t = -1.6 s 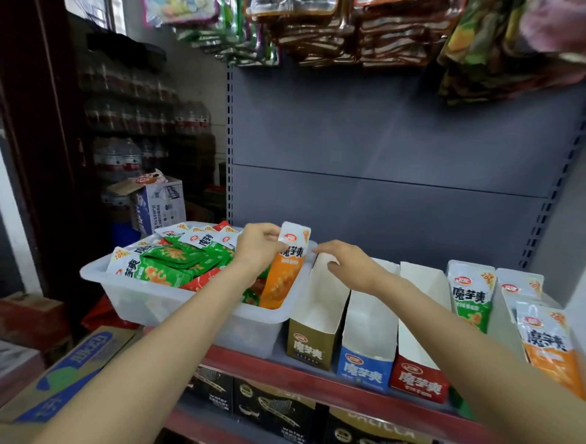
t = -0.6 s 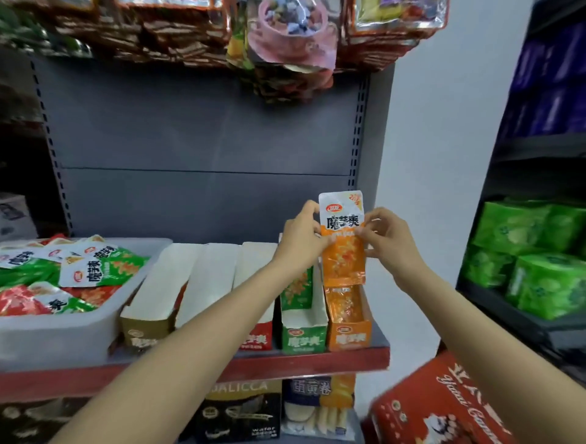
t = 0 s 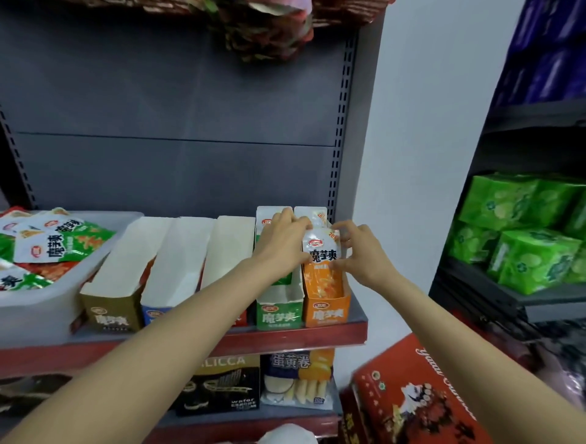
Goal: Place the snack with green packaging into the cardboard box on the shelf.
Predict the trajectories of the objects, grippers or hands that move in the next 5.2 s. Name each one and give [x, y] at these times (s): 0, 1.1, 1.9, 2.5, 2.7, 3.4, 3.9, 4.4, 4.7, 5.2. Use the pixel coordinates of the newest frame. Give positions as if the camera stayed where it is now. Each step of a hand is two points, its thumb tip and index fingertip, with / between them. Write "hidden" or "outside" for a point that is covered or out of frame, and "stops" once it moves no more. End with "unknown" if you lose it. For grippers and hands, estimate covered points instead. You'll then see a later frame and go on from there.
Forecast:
green snack packet: [60, 245] [73, 241] [93, 190] [264, 199] [278, 208] [274, 247] [271, 242] stops
green snack packet: hidden hidden hidden [68, 232] [68, 232] [68, 232] [68, 232] [59, 236] [41, 237] [55, 203]
left hand: [312, 254]/[311, 219] [21, 262]/[10, 225] [67, 203]/[67, 175] [252, 211]/[238, 141] [267, 221]/[257, 150] [245, 207]/[248, 194] [57, 224]/[56, 205] [26, 244]/[16, 232] outside [38, 196]/[14, 159]
right hand: [328, 262]/[330, 227] [53, 249]/[49, 206] [80, 172]/[88, 160] [256, 184]/[273, 151] [274, 193]/[287, 164] [265, 215]/[259, 202] [102, 223]/[106, 204] [44, 242]/[61, 237] [28, 237]/[7, 223] [59, 194]/[67, 188]

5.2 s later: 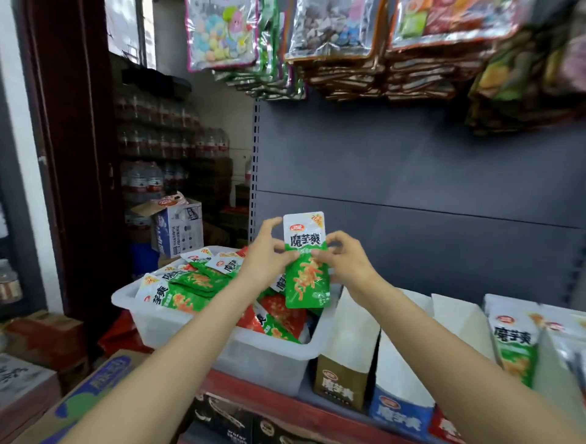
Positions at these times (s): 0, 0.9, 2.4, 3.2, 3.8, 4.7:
green snack packet: [306, 260] [537, 306] [518, 360] stops
green snack packet: hidden [311, 290] [311, 290] [272, 279] [292, 255] [552, 319]
left hand: [298, 253]/[286, 220] [523, 302]/[525, 245] [406, 278]/[406, 272] [264, 268]/[251, 278] [273, 225]/[266, 223] [541, 320]/[540, 255]
right hand: [311, 253]/[322, 250] [563, 290]/[583, 265] [429, 286]/[421, 288] [267, 281]/[268, 281] [299, 243]/[304, 245] [566, 332]/outside

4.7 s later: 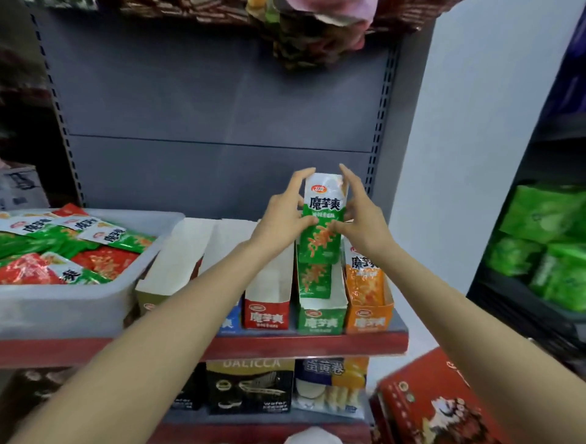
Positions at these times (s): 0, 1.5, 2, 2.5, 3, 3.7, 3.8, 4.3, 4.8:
green snack packet: [321, 218] [317, 254] [317, 254] [317, 254] [317, 254] hidden hidden hidden hidden
green snack packet: [117, 237] [110, 234] [79, 226] [99, 198] [281, 215] [316, 260] stops
left hand: [317, 220]/[314, 169] [80, 232]/[67, 231] [71, 222]/[65, 214] [73, 168]/[61, 157] [277, 213]/[260, 161] [303, 236]/[305, 213] [303, 234]/[305, 214] [210, 216]/[211, 208] [55, 236]/[38, 216]
right hand: [331, 225]/[339, 165] [99, 246]/[124, 217] [75, 238]/[95, 240] [120, 193]/[114, 188] [293, 214]/[302, 170] [324, 234]/[327, 215] [324, 235]/[326, 217] [237, 222]/[236, 214] [98, 228]/[117, 203]

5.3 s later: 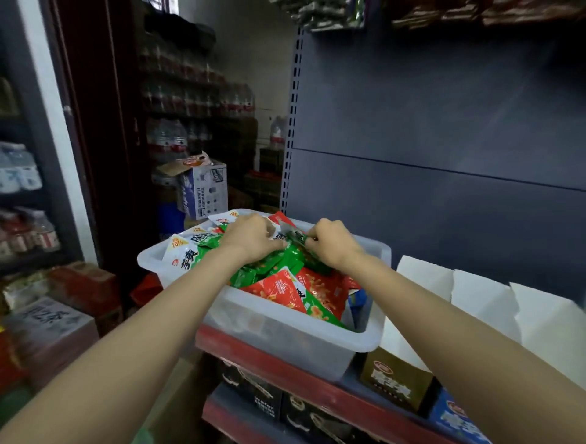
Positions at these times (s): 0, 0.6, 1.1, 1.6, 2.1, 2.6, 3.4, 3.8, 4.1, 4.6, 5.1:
green snack packet: [298, 240] [359, 247] outside outside outside outside outside outside outside outside hidden
green snack packet: hidden hidden [352, 274] [352, 274] [352, 274] [352, 274] [323, 242] [342, 237] [446, 273] outside outside
left hand: [288, 238]/[272, 236] [345, 205]/[345, 227] outside outside outside [332, 244]/[331, 231] [295, 252]/[274, 231] [336, 228]/[324, 197] [432, 253]/[422, 204] outside outside
right hand: [310, 239]/[318, 250] [369, 237]/[361, 205] outside outside outside [394, 265]/[385, 250] [314, 237]/[318, 229] [342, 220]/[348, 202] [446, 254]/[463, 208] outside outside

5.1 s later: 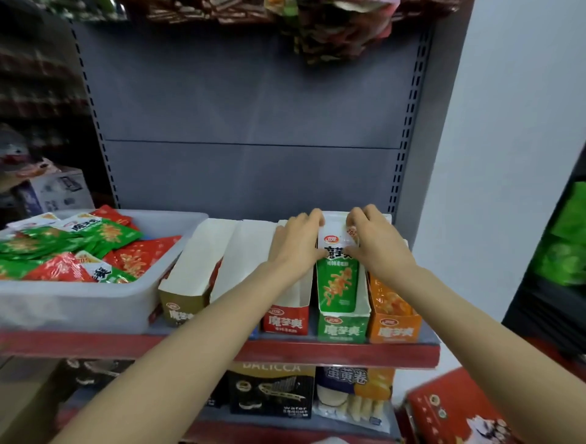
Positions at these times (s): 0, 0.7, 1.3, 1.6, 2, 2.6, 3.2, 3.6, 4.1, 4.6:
green snack packet: [99, 229] [99, 229] [99, 230] [103, 226] [129, 196] [299, 220] [340, 270] stops
green snack packet: hidden hidden hidden hidden hidden [50, 227] [50, 227] [50, 227] [50, 227] [76, 234]
left hand: [328, 247]/[321, 221] [149, 211]/[152, 207] [97, 248]/[75, 229] [98, 245]/[76, 229] [115, 204]/[106, 195] [296, 224]/[275, 170] [329, 253]/[330, 221] [296, 229]/[296, 212] [96, 216]/[96, 217] [78, 246]/[53, 246]
right hand: [345, 245]/[349, 225] [189, 223]/[187, 212] [110, 237]/[121, 220] [119, 234]/[134, 224] [128, 217]/[134, 210] [303, 224]/[314, 166] [351, 248]/[347, 220] [317, 234]/[313, 221] [159, 231]/[157, 219] [70, 253]/[93, 236]

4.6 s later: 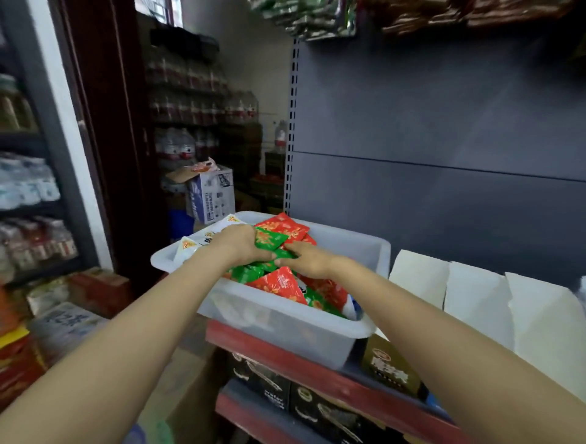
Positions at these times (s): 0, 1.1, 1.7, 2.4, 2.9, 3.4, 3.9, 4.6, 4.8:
green snack packet: [256, 235] [317, 227] [530, 276] outside outside stops
green snack packet: [316, 299] [316, 299] [316, 299] [316, 299] [316, 299] [316, 299] [313, 278] [453, 257] [571, 298]
left hand: [275, 254]/[253, 248] [315, 226]/[308, 208] [532, 298]/[516, 227] outside [519, 293]/[520, 283] [291, 288]/[273, 255] [292, 283]/[278, 251] [429, 248]/[427, 203] [541, 291]/[549, 241]
right hand: [272, 260]/[282, 245] [338, 237]/[335, 229] [562, 299]/[574, 238] outside [564, 307]/[549, 288] [303, 284]/[299, 251] [308, 271]/[321, 267] [472, 233]/[482, 227] outside

